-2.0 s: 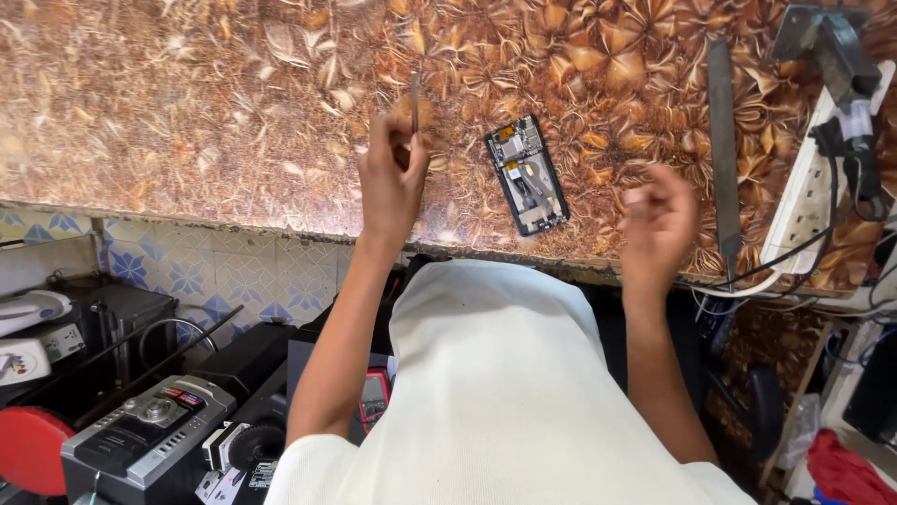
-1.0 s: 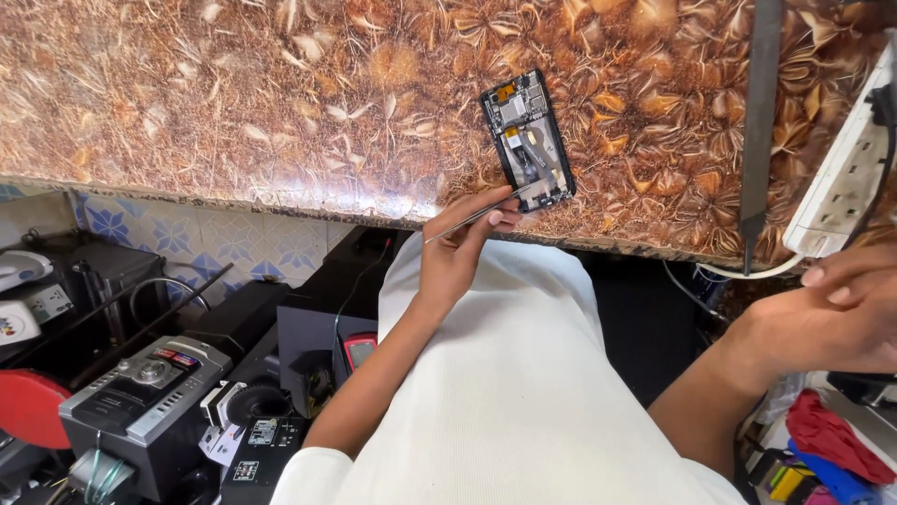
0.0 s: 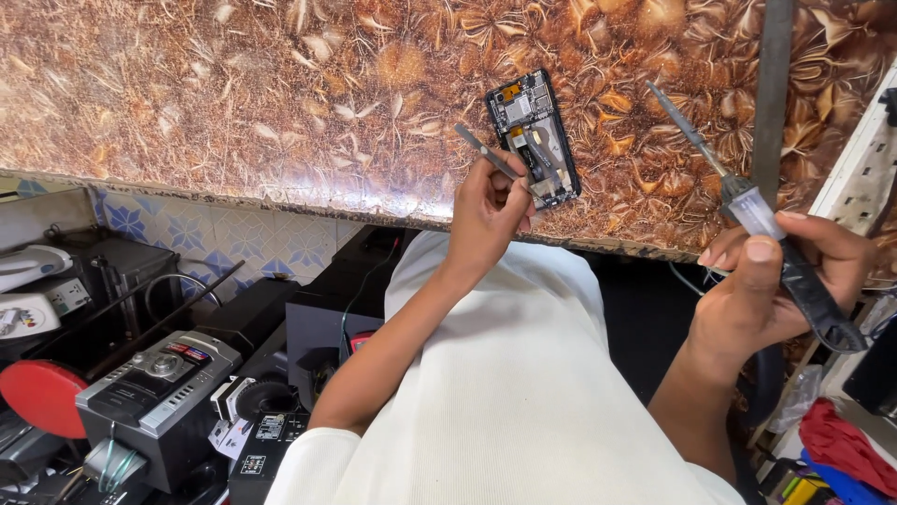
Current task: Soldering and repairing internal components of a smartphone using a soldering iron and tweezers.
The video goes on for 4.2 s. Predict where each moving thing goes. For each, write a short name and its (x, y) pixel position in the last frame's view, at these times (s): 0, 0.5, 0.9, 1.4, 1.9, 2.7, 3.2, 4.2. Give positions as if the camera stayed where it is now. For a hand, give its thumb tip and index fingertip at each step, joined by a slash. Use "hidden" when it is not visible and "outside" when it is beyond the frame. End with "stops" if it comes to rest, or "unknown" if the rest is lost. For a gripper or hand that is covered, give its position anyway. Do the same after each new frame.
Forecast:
soldering iron: (747, 205) (736, 206) (728, 210) (718, 213) (713, 215) (702, 218) (698, 217) (683, 223)
left hand: (523, 181)/(524, 176) (524, 164)/(528, 167) stops
right hand: (760, 245)/(783, 228) (749, 242)/(772, 228) (742, 243)/(761, 229) (735, 246)/(754, 232) (731, 246)/(749, 233) (725, 252)/(742, 242) (721, 252)/(737, 238) (713, 250)/(729, 237)

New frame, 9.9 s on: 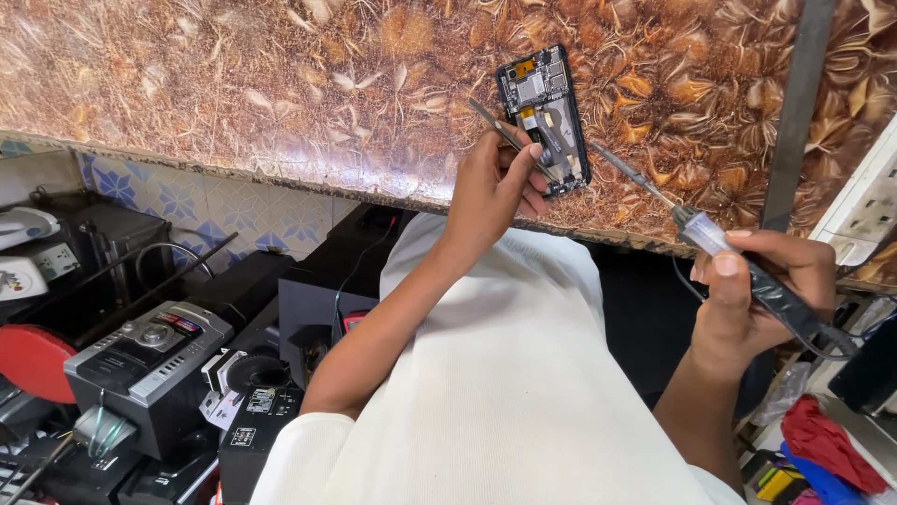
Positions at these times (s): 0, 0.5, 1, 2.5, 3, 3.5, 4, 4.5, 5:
metal tweezers: (512, 139) (513, 139) (514, 142) (511, 145) (511, 143) (510, 143) (512, 144) (507, 170) (479, 180)
soldering iron: (698, 226) (700, 225) (696, 224) (691, 224) (691, 225) (689, 222) (691, 223) (716, 220) (632, 162)
left hand: (537, 147)/(531, 153) (537, 148)/(536, 155) (538, 152)/(539, 157) (532, 153)/(531, 155) (534, 152)/(533, 156) (533, 152)/(532, 156) (535, 152)/(534, 156) (531, 182)/(540, 169) (510, 181)/(510, 164)
right hand: (730, 255)/(741, 240) (732, 253)/(743, 241) (730, 251)/(741, 236) (723, 251)/(734, 237) (723, 249)/(735, 237) (720, 249)/(734, 235) (723, 249)/(735, 234) (738, 254)/(757, 237) (535, 193)/(579, 165)

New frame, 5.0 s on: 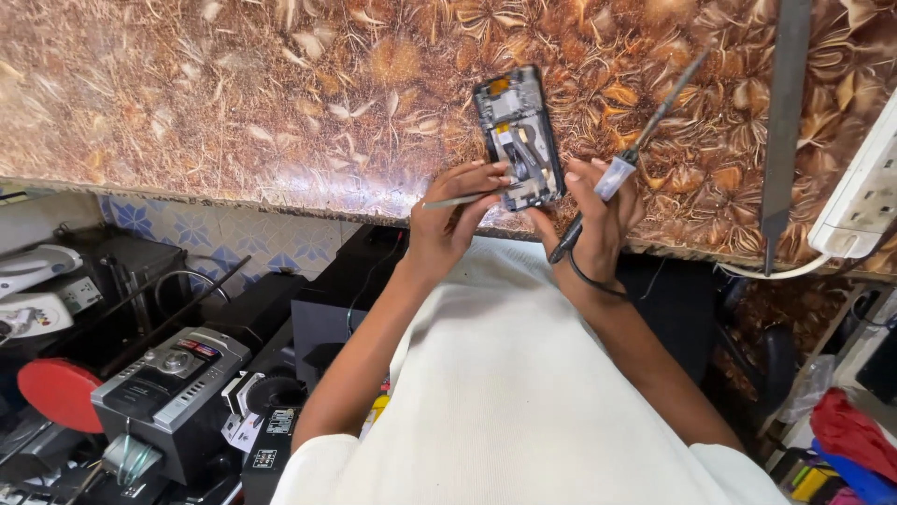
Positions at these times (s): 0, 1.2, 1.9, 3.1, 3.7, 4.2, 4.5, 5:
opened smartphone: (519, 139) (519, 112) stops
metal tweezers: (471, 198) (521, 147) (522, 139) (531, 146) (546, 154) (551, 157) stops
soldering iron: (618, 170) (650, 69) (721, 104) (678, 163) (685, 180) (683, 180) (676, 182) (670, 179)
left hand: (501, 196)/(499, 180) (542, 145)/(540, 122) (542, 143)/(540, 118) (546, 139)/(554, 126) (560, 150)/(566, 130) (563, 154)/(571, 131) stops
right hand: (527, 205)/(567, 177) (572, 123)/(597, 85) (653, 190)/(696, 133) (669, 200)/(690, 185) (704, 205)/(718, 194) (701, 204)/(718, 193) (699, 205)/(713, 196) (694, 201)/(709, 193)

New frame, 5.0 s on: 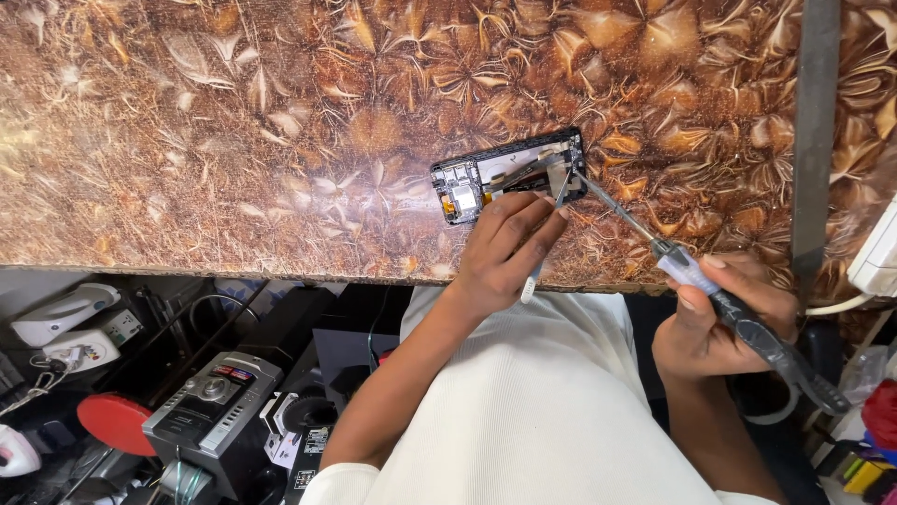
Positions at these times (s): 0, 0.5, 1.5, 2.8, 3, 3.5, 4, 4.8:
metal tweezers: (548, 236) (551, 235) (562, 236) (540, 236) (532, 226) (515, 209) (514, 203) (537, 217)
soldering iron: (674, 260) (670, 257) (664, 262) (685, 260) (702, 257) (707, 242) (706, 238) (674, 260)
left hand: (552, 233)/(564, 213) (557, 232)/(565, 214) (575, 225)/(574, 213) (545, 233)/(561, 211) (544, 225)/(554, 204) (526, 207)/(536, 188) (527, 203)/(534, 184) (547, 212)/(552, 188)
right hand: (701, 292)/(720, 272) (693, 290)/(715, 269) (682, 293)/(706, 276) (714, 294)/(731, 273) (742, 286)/(747, 268) (753, 261)/(758, 252) (750, 258)/(758, 251) (707, 284)/(724, 275)

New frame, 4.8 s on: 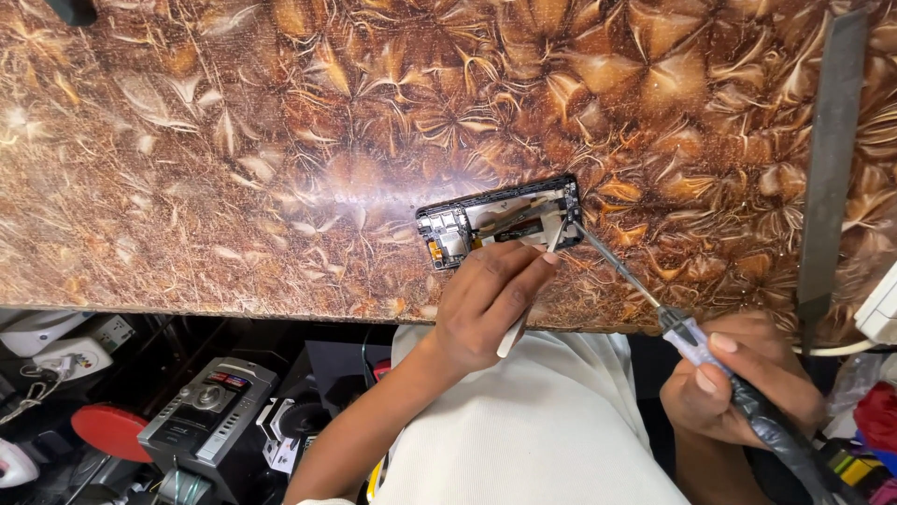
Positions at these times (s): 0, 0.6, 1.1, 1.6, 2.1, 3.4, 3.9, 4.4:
metal tweezers: (534, 286) (545, 291) (548, 291) (549, 290) (554, 291) stops
left hand: (545, 279)/(551, 256) (558, 277)/(560, 264) (556, 282)/(562, 262) (554, 283)/(561, 261) (556, 284)/(565, 260) (563, 280)/(570, 262) stops
right hand: (718, 367)/(736, 353) (715, 367)/(730, 357) (691, 369)/(707, 352) (694, 374)/(710, 360) (700, 374)/(714, 360) (704, 367)/(723, 351) (704, 364)/(719, 346) (697, 365)/(710, 344)

